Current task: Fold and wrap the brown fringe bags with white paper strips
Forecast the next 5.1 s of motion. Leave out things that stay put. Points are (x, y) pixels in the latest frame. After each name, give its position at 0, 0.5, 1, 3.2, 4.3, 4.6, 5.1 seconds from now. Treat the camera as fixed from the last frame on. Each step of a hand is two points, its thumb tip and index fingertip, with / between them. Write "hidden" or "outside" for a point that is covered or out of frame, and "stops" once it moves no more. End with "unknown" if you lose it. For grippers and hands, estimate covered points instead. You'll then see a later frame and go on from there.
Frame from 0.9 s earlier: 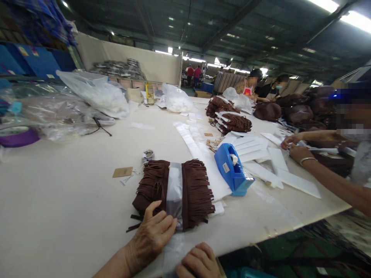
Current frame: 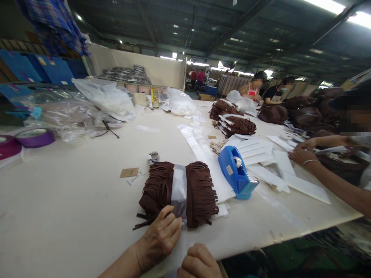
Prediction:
translucent white paper strip: (180, 207) (178, 194) (181, 188) (179, 192) (180, 195) stops
left hand: (179, 227)/(184, 224) (172, 218)/(170, 199) (177, 209)/(184, 199) (172, 207)/(186, 198) (174, 206)/(182, 196) (173, 206)/(183, 196) (173, 203)/(176, 196)

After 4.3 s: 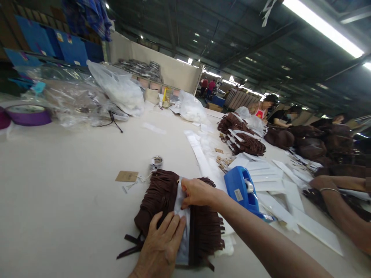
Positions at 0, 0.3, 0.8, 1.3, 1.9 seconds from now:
left hand: (175, 234)/(186, 220) (173, 233)/(187, 221) (175, 231)/(179, 220) (150, 212)/(155, 201) (184, 202)/(183, 185)
right hand: (182, 209)/(182, 192) (192, 193)/(190, 193) (182, 231)/(172, 230) (187, 234)/(173, 233) (195, 192)/(192, 181)

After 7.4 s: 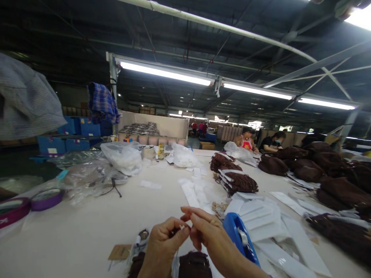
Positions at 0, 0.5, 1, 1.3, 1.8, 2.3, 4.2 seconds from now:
brown fringe bag: (183, 269) (183, 269) (183, 269) (183, 269) (183, 269) (183, 269) (155, 224)
brown hang tag with string: hidden hidden (152, 270) (153, 246) (168, 220) (203, 189) (197, 191)
coiled wrapped strap: (142, 238) (142, 238) (142, 238) (142, 239) (146, 240) (144, 244) (147, 251)
left hand: (191, 227)/(188, 235) (164, 266)/outside (137, 249)/(137, 261) (139, 245)/(134, 247) (138, 237)/(135, 243) unknown
right hand: (189, 217)/(180, 218) (165, 277)/outside (163, 249)/(165, 262) (164, 226)/(164, 236) (176, 208)/(176, 211) (210, 182)/(211, 185) (152, 241)/(149, 240)

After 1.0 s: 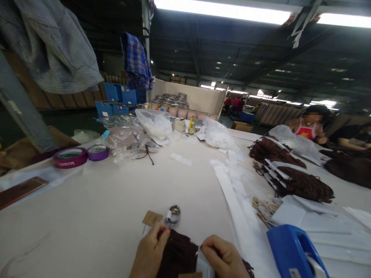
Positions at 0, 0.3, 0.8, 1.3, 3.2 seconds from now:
brown fringe bag: (185, 261) (185, 261) (185, 261) (185, 261) (195, 267)
brown hang tag with string: (190, 275) (192, 248) (210, 216) (249, 181) (242, 182)
coiled wrapped strap: (173, 215) (173, 213) (177, 215) (174, 216) (177, 224)
left hand: (170, 230)/(169, 240) (171, 220)/(166, 219) (169, 212)/(167, 215) unknown
right hand: (201, 247)/(202, 260) (203, 219)/(201, 229) (219, 201)/(216, 204) (262, 176)/(262, 179) (183, 220)/(180, 218)

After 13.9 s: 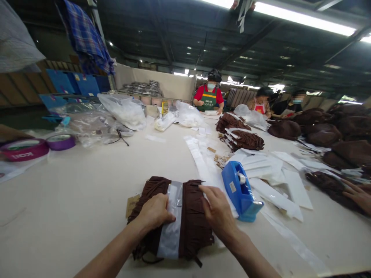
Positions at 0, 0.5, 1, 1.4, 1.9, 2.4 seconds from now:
translucent white paper strip: (172, 219) (172, 221) (172, 220) (172, 219) (171, 220) (168, 231)
white folded paper sheet: (219, 202) (219, 210) stops
left hand: (171, 220)/(167, 213) (171, 213)/(170, 212) (179, 211)/(173, 211) (180, 209)/(173, 211) (168, 257)/(168, 266) outside/(163, 267)
right hand: (204, 199)/(198, 190) (182, 210)/(174, 197) (179, 210)/(174, 199) (178, 208)/(175, 198) (172, 211)/(175, 198) (174, 210)/(175, 197)

